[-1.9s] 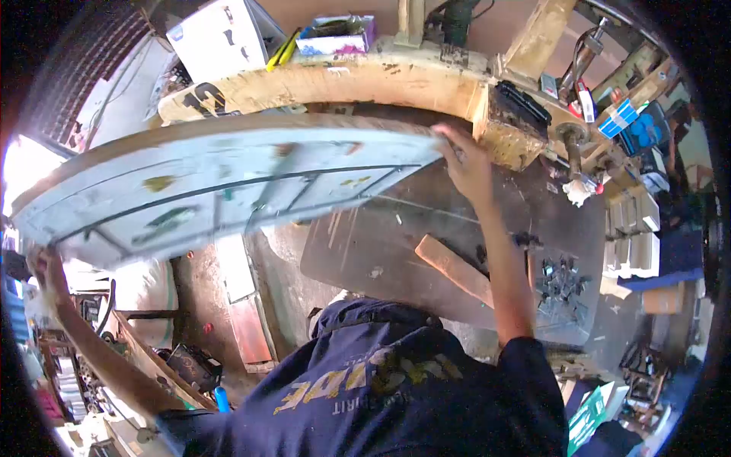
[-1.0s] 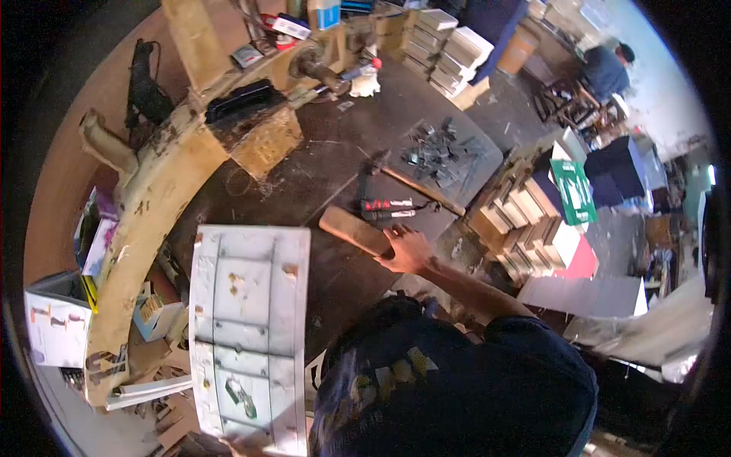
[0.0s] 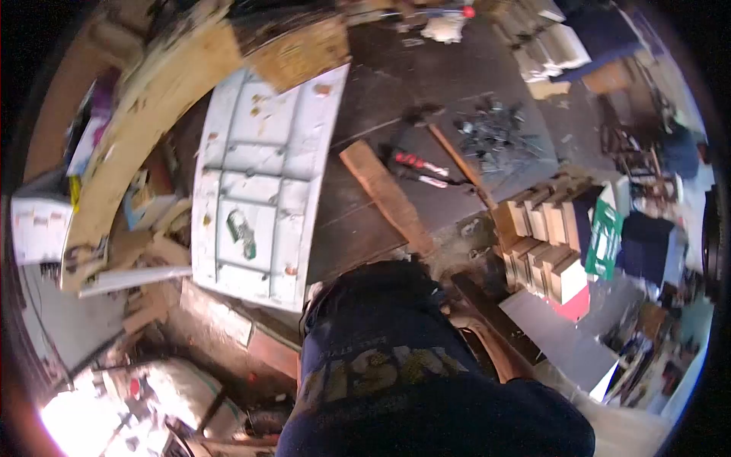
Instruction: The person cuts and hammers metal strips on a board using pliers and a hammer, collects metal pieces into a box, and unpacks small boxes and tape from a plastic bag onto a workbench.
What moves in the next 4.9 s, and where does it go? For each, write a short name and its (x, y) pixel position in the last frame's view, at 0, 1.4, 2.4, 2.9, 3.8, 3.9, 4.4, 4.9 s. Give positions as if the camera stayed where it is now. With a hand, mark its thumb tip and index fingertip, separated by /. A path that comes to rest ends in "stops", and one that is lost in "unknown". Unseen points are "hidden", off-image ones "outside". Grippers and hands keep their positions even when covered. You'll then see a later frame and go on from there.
white die-cutting board: (260, 174) (260, 174) (260, 174) (256, 176) (282, 166) (288, 168) stops
red-handled pliers: (425, 173) (425, 173) (425, 173) (425, 173) (467, 149) (464, 161) (311, 245) (389, 159)
left hand: (311, 370)/(316, 369) (257, 319)/(259, 306) unknown

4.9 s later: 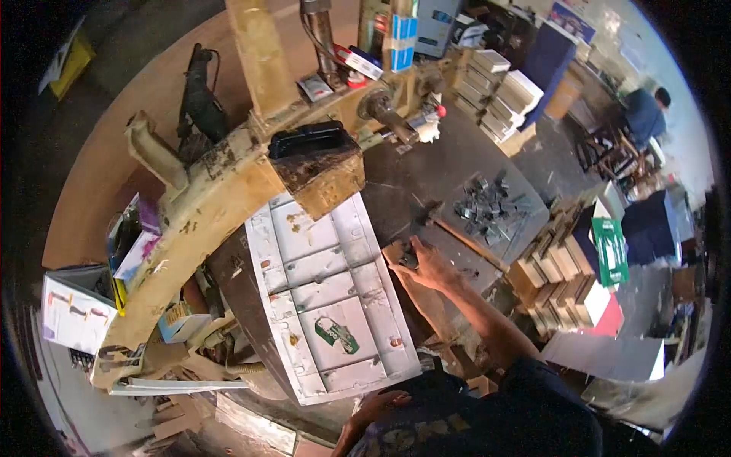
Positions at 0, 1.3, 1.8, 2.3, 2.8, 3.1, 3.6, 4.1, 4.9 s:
white die-cutting board: (322, 286) (322, 286) (322, 286) (322, 286) (335, 279) (335, 275) (339, 284) (331, 285) (332, 288)
red-handled pliers: (411, 258) (436, 254) (436, 254) (427, 250) (398, 263) (300, 277) (303, 275) (298, 285) (322, 263)
left hand: (399, 404)/(402, 399) (306, 427)/(298, 430) (363, 356)/(332, 324) (296, 385)/(281, 388) (315, 405)/(321, 407) (321, 400)/(332, 401) (322, 397)/(331, 401) (330, 338)/(280, 334) (340, 342)/(284, 334)
right hand: (394, 270)/(411, 240) (472, 132)/(469, 129) (416, 292)/(423, 253) (432, 263)/(424, 234) (406, 238)/(400, 225) (310, 278)/(299, 249) (302, 281)/(303, 259) (286, 285)/(287, 274) (322, 263)/(324, 215)

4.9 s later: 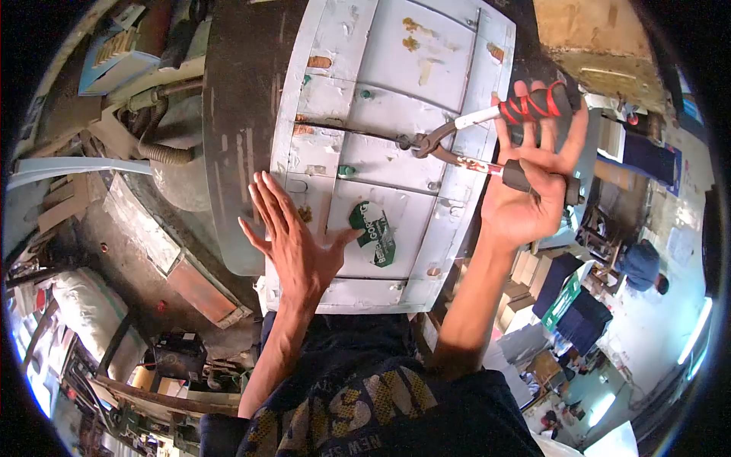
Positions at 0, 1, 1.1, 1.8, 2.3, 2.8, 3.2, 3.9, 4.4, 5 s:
white die-cutting board: (388, 142) (389, 149) (392, 152) (393, 166) stops
red-handled pliers: (491, 139) (498, 169) (499, 164) (457, 191) (488, 211) (475, 203) (464, 200) (490, 208) (466, 194) (485, 194)
wooden-handled hammer: (546, 208) (546, 208) (546, 208) (560, 224) (425, 289) (418, 279) (407, 305) (437, 263) (437, 252) (421, 261)
long metal strip: (388, 138) (390, 150) (389, 151) (406, 168) (404, 172) (395, 165) (393, 164) (391, 163) (382, 158) (379, 158)
left hand: (352, 234)/(267, 177) (353, 246)/(267, 189) (375, 243)/(298, 172) (503, 165)/(484, 164) (520, 183)/(513, 176) (503, 172)/(505, 166) (497, 152)/(509, 138) (522, 167)/(513, 161) (480, 167)/(496, 156) (494, 160)/(498, 148)
right hand: (534, 168)/(571, 98) (459, 150)/(487, 149) (456, 151)/(478, 138) (530, 249)/(539, 243) (431, 325)/(439, 315) (427, 322)/(434, 305) (427, 316)/(437, 305) (446, 295)/(458, 285) (445, 292)/(456, 284) (444, 289)/(455, 276)

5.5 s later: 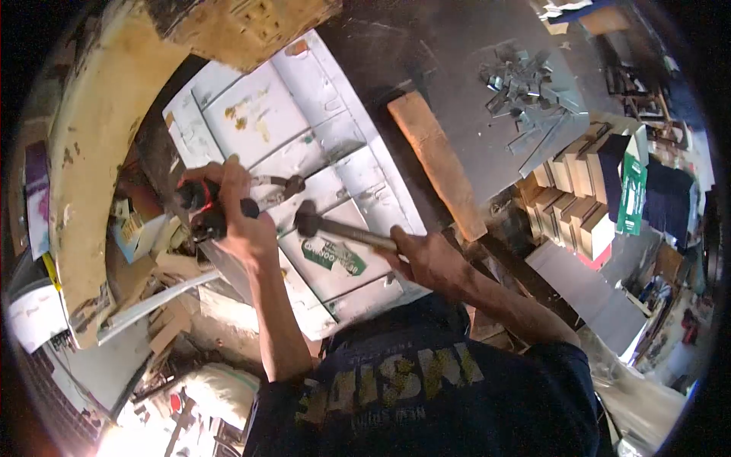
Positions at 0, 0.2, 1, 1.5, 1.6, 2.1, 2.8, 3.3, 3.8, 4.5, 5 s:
red-handled pliers: (234, 202) (209, 220) (149, 321) outside outside (442, 93) (312, 147) (321, 147) (307, 150) (253, 187) (195, 318)
wooden-handled hammer: (347, 232) (349, 223) (400, 284) (490, 289) (498, 282) (478, 266) (439, 225) (438, 217) (416, 182) (444, 216) (326, 236)
long metal strip: (297, 183) (287, 185) (272, 160) (527, 88) stops
left hand: (231, 170)/(217, 171) (183, 201)/(178, 200) (64, 352)/(64, 323) outside outside (503, 43)/outside (348, 121)/(313, 104) (347, 117)/(314, 106) (279, 100)/(289, 125) (197, 210)/(151, 189) (170, 339)/(141, 323)
right hand: (386, 249)/(399, 238) (385, 247)/(397, 232) (426, 317)/(429, 309) (493, 325)/(480, 318) (498, 319)/(486, 314) (487, 295)/(481, 285) (453, 254)/(449, 255) (456, 252)/(451, 250) (440, 220)/(451, 211) (462, 263)/(471, 237) (337, 280)/(356, 269)

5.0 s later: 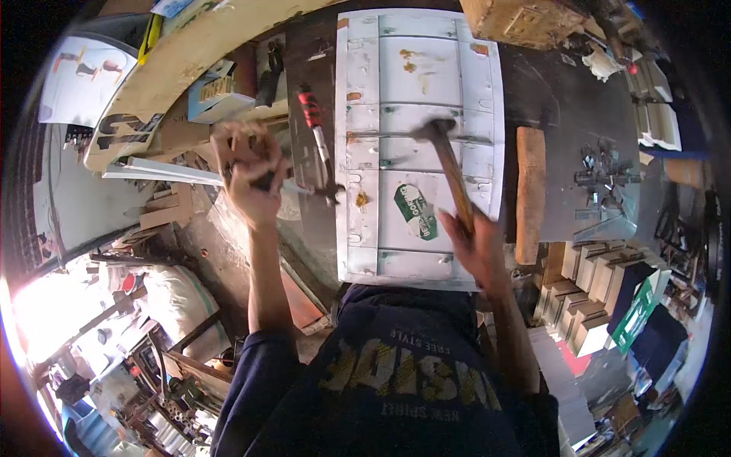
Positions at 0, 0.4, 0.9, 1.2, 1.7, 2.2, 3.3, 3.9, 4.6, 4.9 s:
red-handled pliers: (306, 160) (334, 165) (367, 97) (377, 101) (385, 91) (368, 99) (394, 87) (587, 94) (644, 132) (646, 131)
wooden-handled hammer: (452, 177) (366, 93) (387, 76) (400, 75) (415, 61) (476, 103) (438, 225) (490, 236) (508, 308) (519, 315)
long metal strip: (413, 135) (413, 135) (413, 135) (413, 135) (413, 135) (415, 135) (430, 131) hidden hidden (614, 197)
left hand: (259, 163)/(239, 128) (307, 187)/(281, 137) (370, 113)/(344, 51) (392, 112)/(361, 48) (411, 109)/(378, 41) (390, 72)/(383, 73) (384, 28)/(399, 24) (634, 105)/(638, 66) (658, 105)/(647, 92) (663, 128)/(655, 96)
right hand: (442, 215)/(454, 219) (336, 134)/(358, 121) (355, 91)/(364, 69) (363, 89)/(380, 66) (386, 78)/(397, 52) (458, 157)/(469, 158) (441, 266)/(455, 255) (485, 274)/(484, 273) (495, 327)/(493, 328) (512, 337)/(506, 344)

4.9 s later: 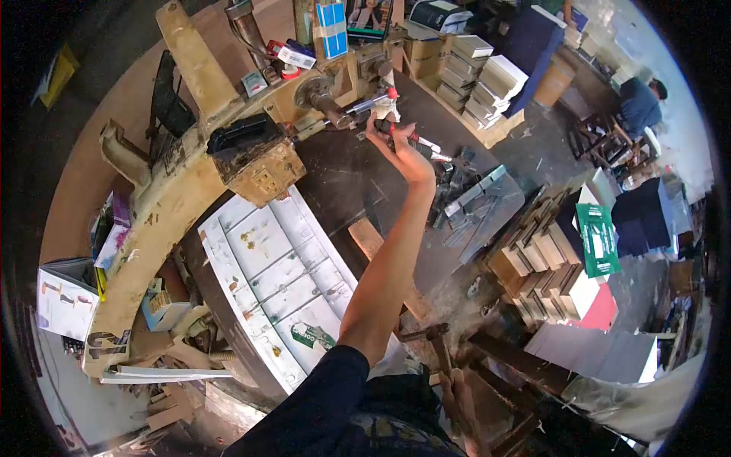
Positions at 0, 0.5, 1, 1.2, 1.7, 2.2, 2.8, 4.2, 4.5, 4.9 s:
white die-cutting board: (286, 286) (286, 286) (286, 286) (286, 286) (286, 286) (286, 286) (269, 284) (246, 251) stops
wooden block: (379, 254) (379, 254) (379, 254) (379, 254) (379, 254) (379, 254) (379, 254) (370, 269) (322, 255) (327, 259)
red-handled pliers: (411, 139) (202, 177) (246, 426) (274, 447) (242, 388) (330, 298) (266, 281) stops
wooden-handled hammer: (441, 356) (417, 327) (395, 238) (396, 233) (404, 256) (404, 256) (404, 256) (387, 258) (340, 241) (346, 245)
left hand: (402, 128)/(380, 113) (150, 202)/(142, 173) (242, 417)/(246, 418) (274, 440)/(279, 443) (235, 390)/(231, 385) (272, 363)/(250, 364) (265, 403)/(261, 400) (260, 383)/(256, 381) (258, 387)/(244, 386) (259, 357)/(244, 352)
right hand: (447, 376)/(451, 383) (426, 353)/(434, 338) (403, 258)/(420, 250) (405, 254)/(420, 245) (288, 418)/(275, 379) (335, 326)/(347, 306) (363, 375)/(373, 348) (363, 299)/(398, 278) (312, 283)/(350, 261) (401, 262)/(408, 251)

